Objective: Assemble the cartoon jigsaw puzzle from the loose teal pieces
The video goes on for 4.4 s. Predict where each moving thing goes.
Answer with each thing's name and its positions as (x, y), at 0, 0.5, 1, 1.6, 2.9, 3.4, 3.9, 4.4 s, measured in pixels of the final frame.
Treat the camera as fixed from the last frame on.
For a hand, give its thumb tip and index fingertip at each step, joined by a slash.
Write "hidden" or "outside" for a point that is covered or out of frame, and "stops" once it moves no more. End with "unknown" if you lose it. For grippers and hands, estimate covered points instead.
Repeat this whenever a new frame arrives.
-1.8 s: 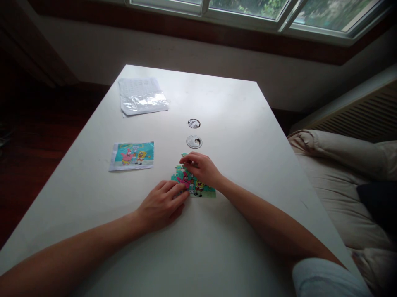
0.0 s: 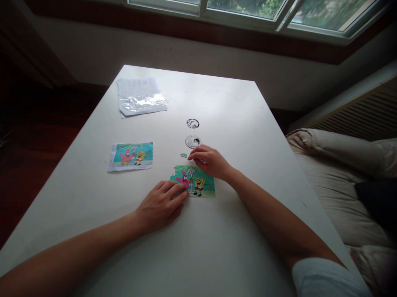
cartoon jigsaw puzzle: (193, 181) (193, 182) (193, 183) (199, 180) (200, 185) stops
teal puzzle piece: (184, 155) (184, 155) (184, 155) (184, 155) (183, 166) (182, 167) (179, 166) (179, 166)
left hand: (181, 203)/(189, 195) (181, 203)/(189, 195) (181, 203)/(189, 194) (184, 208)/(193, 201) (185, 211)/(193, 204) (184, 208)/(192, 202) stops
right hand: (195, 160)/(188, 163) (187, 173)/(182, 174) (186, 175)/(183, 176) (187, 156)/(185, 155) (185, 163)/(181, 166) (189, 165)/(186, 167) (185, 175)/(179, 172) (185, 173)/(179, 170)

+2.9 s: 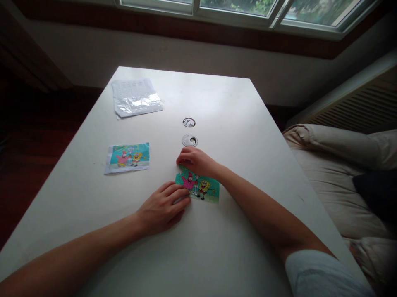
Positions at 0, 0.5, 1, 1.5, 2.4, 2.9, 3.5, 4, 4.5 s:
cartoon jigsaw puzzle: (197, 184) (196, 182) (194, 183) (195, 183) (194, 177) (195, 178) (199, 191) stops
teal puzzle piece: hidden hidden hidden hidden (200, 157) (200, 157) (183, 172) stops
right hand: (181, 162)/(178, 166) (185, 164)/(183, 166) (182, 174)/(176, 172) (182, 172)/(176, 170) (206, 159)/(201, 156) (202, 160)/(201, 159) (186, 170)/(183, 171) stops

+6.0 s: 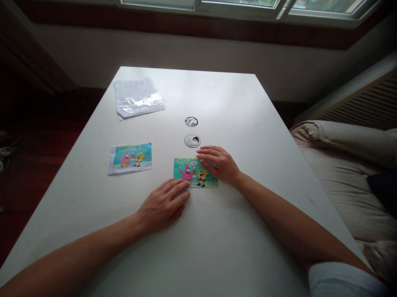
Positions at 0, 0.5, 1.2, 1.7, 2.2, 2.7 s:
left hand: (182, 205)/(190, 197) (183, 208)/(191, 201) (185, 223)/(191, 218) stops
right hand: (202, 162)/(196, 159) (202, 163)/(197, 161) (202, 161)/(198, 159) (204, 158)/(199, 157) (216, 144)/(210, 145) (216, 143)/(212, 145)

